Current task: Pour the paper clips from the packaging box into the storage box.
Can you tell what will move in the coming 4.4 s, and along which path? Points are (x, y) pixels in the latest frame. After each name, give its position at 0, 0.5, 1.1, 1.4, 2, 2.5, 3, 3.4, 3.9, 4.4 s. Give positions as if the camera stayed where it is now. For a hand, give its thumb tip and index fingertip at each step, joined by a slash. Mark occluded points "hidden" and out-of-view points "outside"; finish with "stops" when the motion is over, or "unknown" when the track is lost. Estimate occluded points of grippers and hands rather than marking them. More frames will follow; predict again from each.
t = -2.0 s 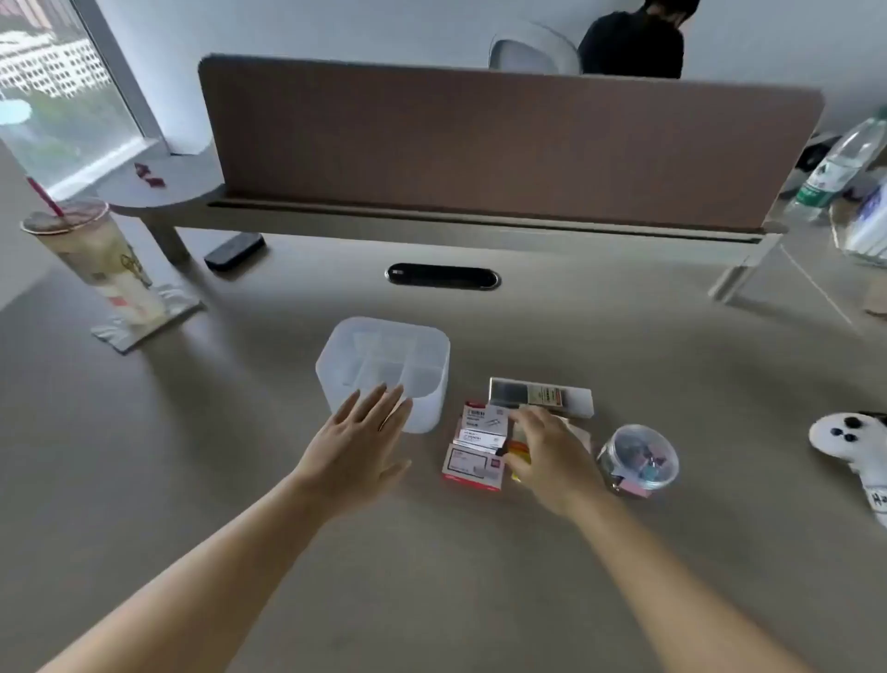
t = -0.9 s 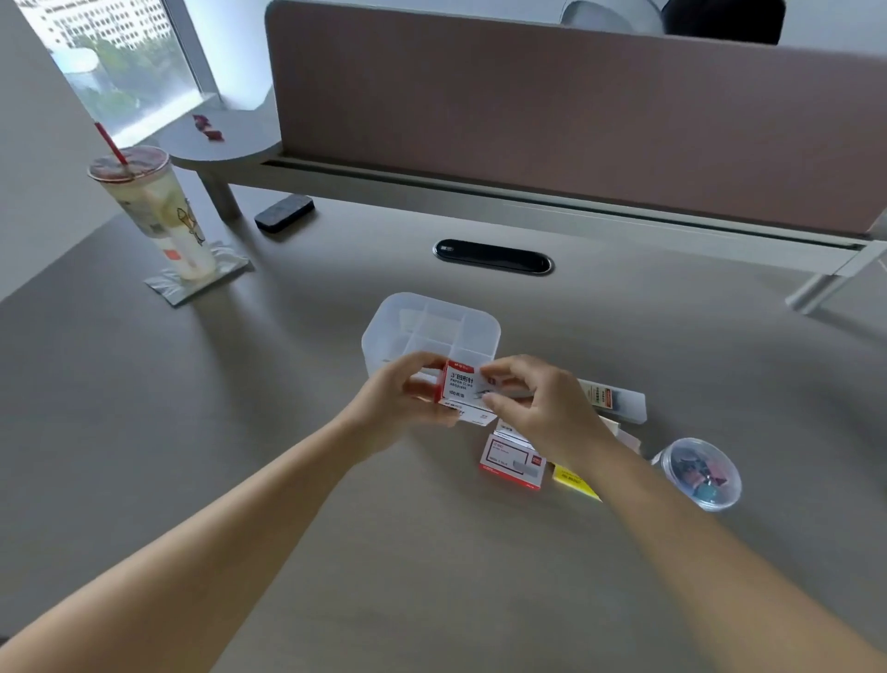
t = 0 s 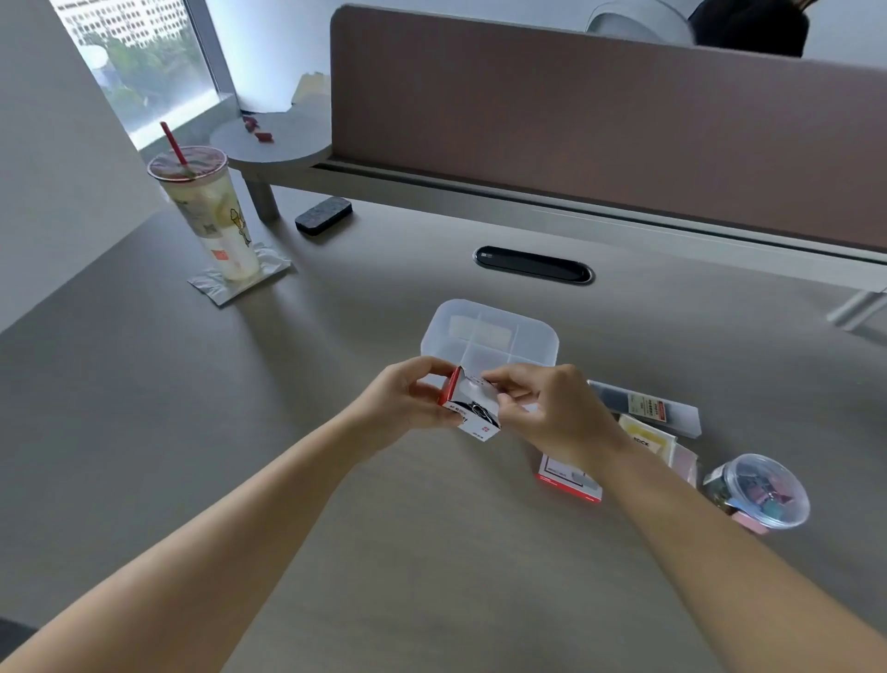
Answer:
red and white paper clip box: (473, 402) (428, 377) (405, 356) (397, 367) (390, 444) (414, 404) (418, 387) (425, 390) (441, 394) (437, 407)
translucent plastic storage box: (489, 350) (489, 350) (489, 350) (484, 373) (467, 476) stops
left hand: (458, 419)/(469, 379) (410, 402)/(425, 349) (398, 350)/(406, 329) (387, 354)/(395, 340) (382, 429)/(395, 405) (404, 394)/(415, 362) (408, 375)/(422, 352) (415, 378)/(427, 343) (426, 392)/(443, 350) (422, 405)/(430, 381)
right hand: (495, 387)/(474, 370) (466, 324)/(479, 341) (472, 343)/(468, 343) (461, 392)/(465, 367) (442, 469)/(444, 436) (425, 383)/(418, 350) (418, 362)/(431, 356) (434, 372)/(438, 379) (456, 392)/(447, 396) (449, 419)/(437, 410)

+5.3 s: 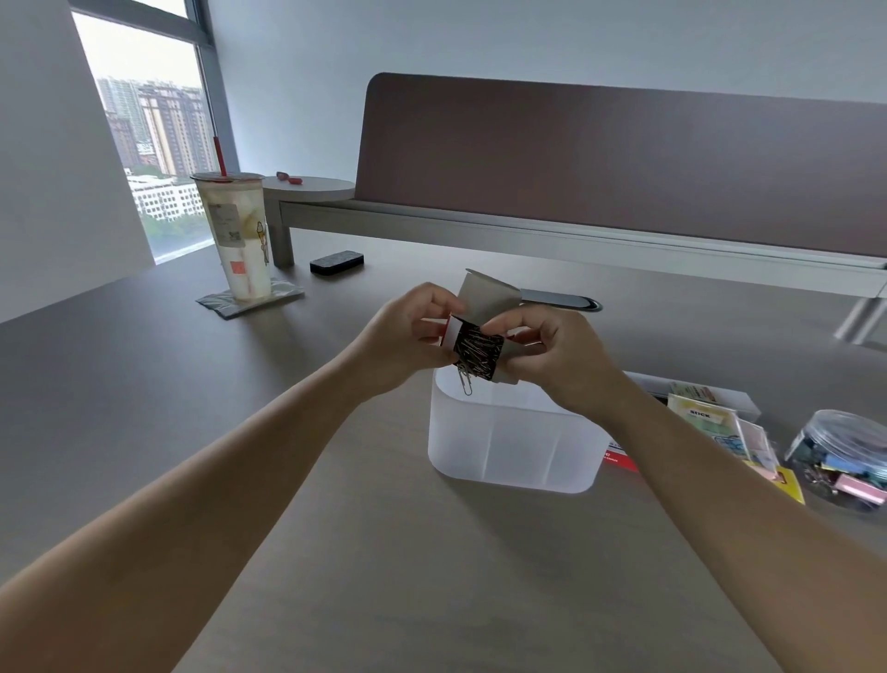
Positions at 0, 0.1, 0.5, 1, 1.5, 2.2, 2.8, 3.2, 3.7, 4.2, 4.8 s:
red and white paper clip box: (477, 343) (477, 344) (474, 345) (471, 349) (470, 352) (469, 352) (467, 350) (467, 346) (465, 339) (464, 346) (399, 342)
left hand: (458, 358)/(466, 315) (457, 358)/(464, 315) (451, 360)/(465, 322) (449, 364)/(463, 326) (447, 358)/(455, 333) (442, 356)/(457, 328) (428, 347)/(452, 324) (428, 343)/(454, 322) (419, 341)/(446, 319) (428, 350)/(448, 326) (389, 372)/(388, 321)
right hand: (485, 363)/(476, 334) (484, 363)/(476, 335) (484, 367)/(475, 335) (485, 368)/(471, 337) (489, 374)/(463, 342) (492, 373)/(462, 349) (490, 376)/(467, 354) (494, 373)/(467, 352) (491, 364)/(465, 344) (488, 369)/(468, 356) (433, 314)/(410, 296)

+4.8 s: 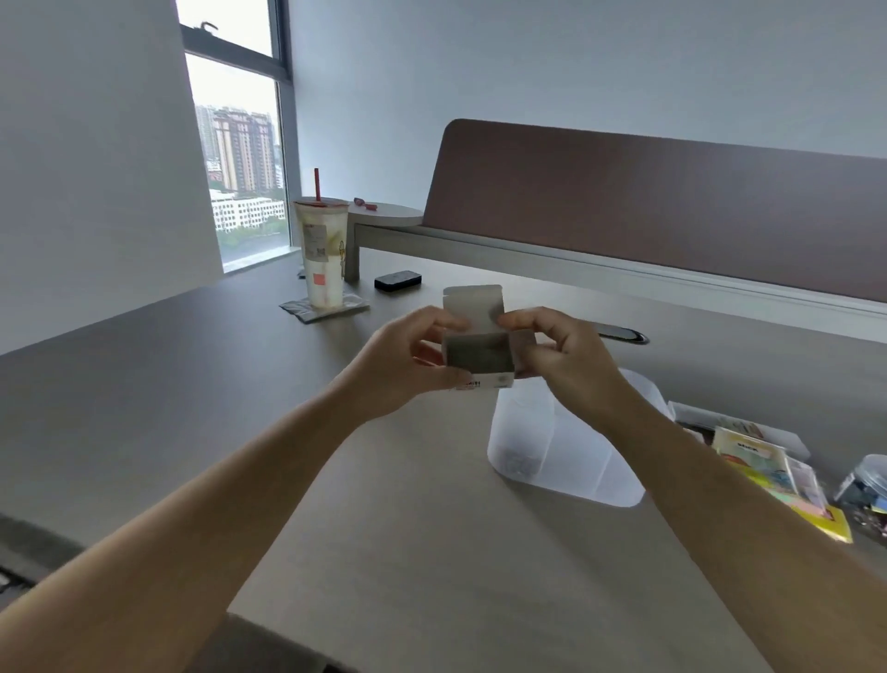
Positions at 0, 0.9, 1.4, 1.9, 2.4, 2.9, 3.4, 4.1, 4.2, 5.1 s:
red and white paper clip box: (478, 351) (385, 422) (394, 427) stops
red and white paper clip box: hidden (676, 445) (676, 445) (679, 426) (582, 497) (548, 466) (500, 381) (496, 332) (494, 328) (502, 325)
small bunch of metal paper clips: hidden hidden hidden hidden hidden hidden hidden hidden (519, 360) (448, 481)
left hand: (467, 376)/(469, 333) (395, 432)/(359, 375) (541, 563)/(523, 477) (591, 571)/(551, 479) (564, 514)/(558, 463) (532, 472)/(535, 429) (488, 392)/(499, 350) (485, 347)/(496, 305) (482, 344)/(494, 298) (487, 341)/(497, 307)
right hand: (508, 330)/(488, 314) (515, 437)/(525, 361) (677, 460)/(682, 422) (670, 431)/(684, 394) (575, 506)/(599, 470) (547, 463)/(563, 458) (504, 364)/(507, 371) (508, 299)/(510, 314) (507, 291)/(509, 304) (512, 301)/(510, 300)

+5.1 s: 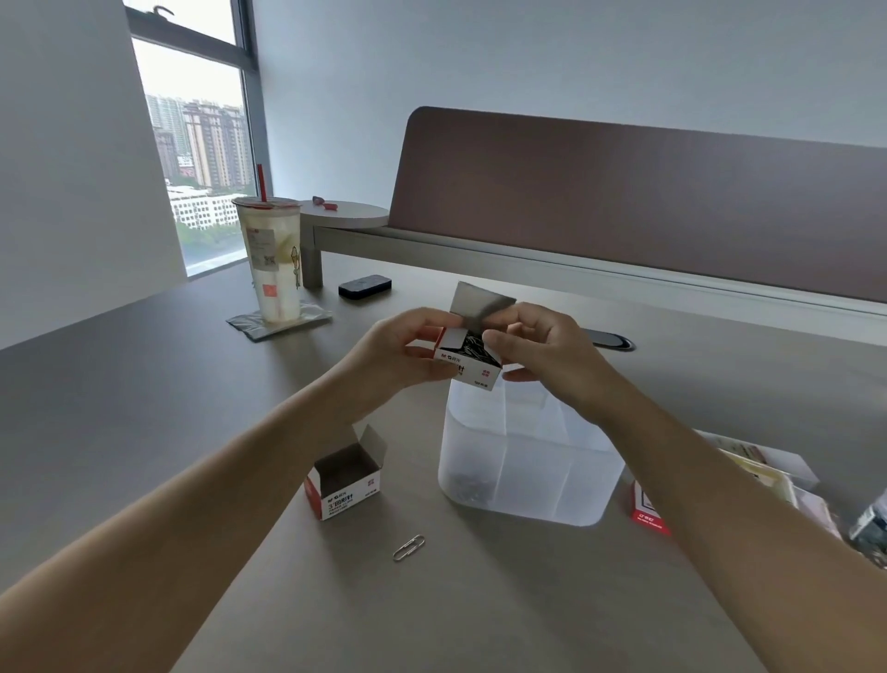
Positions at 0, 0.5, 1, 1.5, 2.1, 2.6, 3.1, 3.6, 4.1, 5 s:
red and white paper clip box: (470, 352) (474, 348) (475, 358) (481, 357) (485, 368) stops
left hand: (455, 370)/(465, 329) (461, 368)/(477, 321) (456, 378)/(469, 335) (460, 380)/(480, 343) (464, 382)/(478, 343) (460, 383)/(476, 352) (444, 386)/(467, 353) (451, 387)/(473, 356) (452, 389)/(475, 359) (443, 382)/(477, 355)
right hand: (481, 324)/(478, 323) (487, 328)/(491, 321) (498, 351)/(490, 338) (507, 365)/(489, 331) (498, 385)/(495, 354) (492, 383)/(499, 363) (508, 384)/(487, 360) (503, 392)/(486, 361) (505, 389)/(488, 363) (511, 395)/(492, 365)

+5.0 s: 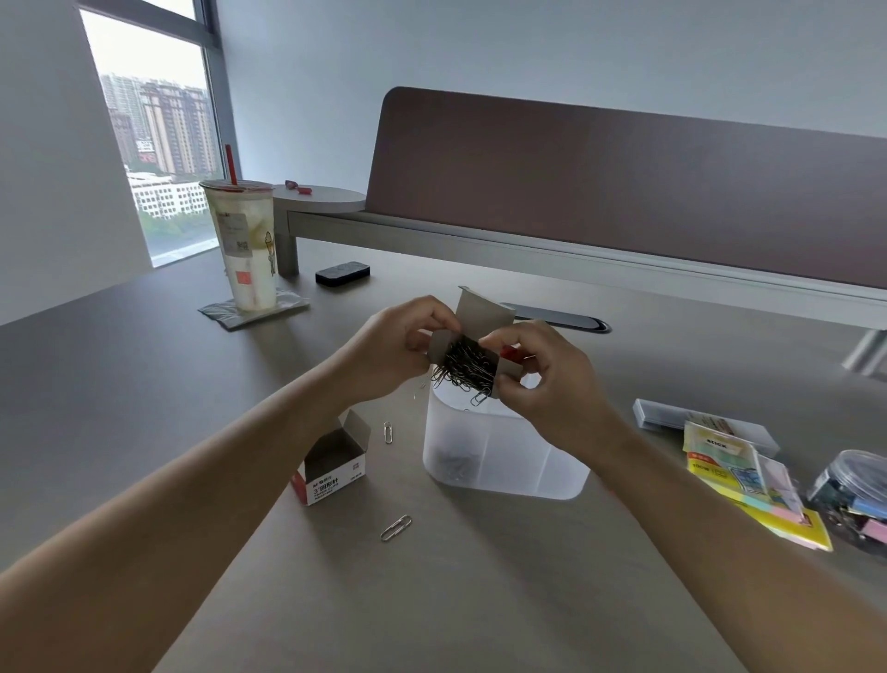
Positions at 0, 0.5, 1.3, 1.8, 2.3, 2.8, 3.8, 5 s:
red and white paper clip box: (470, 355) (472, 354) (468, 354) (460, 353) (460, 348) (447, 364) (233, 439) (245, 449)
small bunch of metal paper clips: (396, 527) (396, 527) (396, 527) (396, 527) (396, 527) (396, 527) (396, 527) (382, 500)
left hand: (426, 365)/(459, 337) (437, 363)/(461, 336) (423, 368)/(454, 337) (417, 363)/(440, 341) (417, 362)/(443, 331) (431, 398)/(427, 344) (261, 453)/(202, 382) (258, 493)/(225, 408)
right hand: (494, 375)/(474, 347) (499, 375)/(477, 347) (499, 379)/(475, 352) (485, 378)/(469, 360) (495, 368)/(476, 354) (484, 350)/(465, 319) (359, 477)/(372, 408) (385, 482)/(387, 481)

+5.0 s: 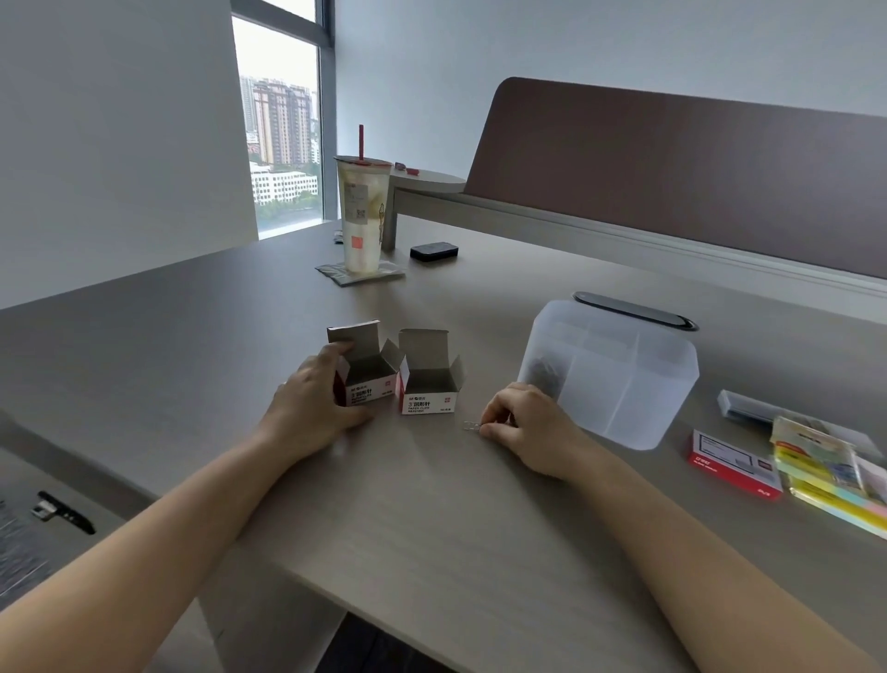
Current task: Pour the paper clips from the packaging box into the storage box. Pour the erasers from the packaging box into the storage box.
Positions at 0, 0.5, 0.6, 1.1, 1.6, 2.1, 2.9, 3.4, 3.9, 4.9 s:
red and white paper clip box: (363, 372) (378, 373) (384, 373) (391, 369) (390, 370) (383, 368) stops
flat red box with white label: (735, 463) (735, 463) (735, 463) (735, 463) (735, 463) (730, 475) (722, 493) (676, 478) (635, 449) (646, 455)
small bunch of metal paper clips: (477, 426) (498, 394) (510, 353) (560, 331) hidden hidden hidden hidden hidden hidden
left hand: (371, 408)/(350, 337) (375, 409)/(359, 342) (379, 405)/(365, 341) (395, 398)/(383, 341) (399, 405)/(378, 342) (492, 461)/(486, 376) (658, 525)/(635, 427) (655, 497)/(645, 445) (613, 464)/(609, 416) (625, 473)/(631, 416)
right hand: (475, 417)/(476, 419) (498, 392)/(501, 395) (513, 354)/(517, 357) (546, 318)/(548, 325) (560, 358)/(572, 339) (644, 439)/(655, 379) (718, 508)/(720, 484) (677, 493)/(719, 454) (641, 460)/(689, 429) (664, 449)/(682, 456)

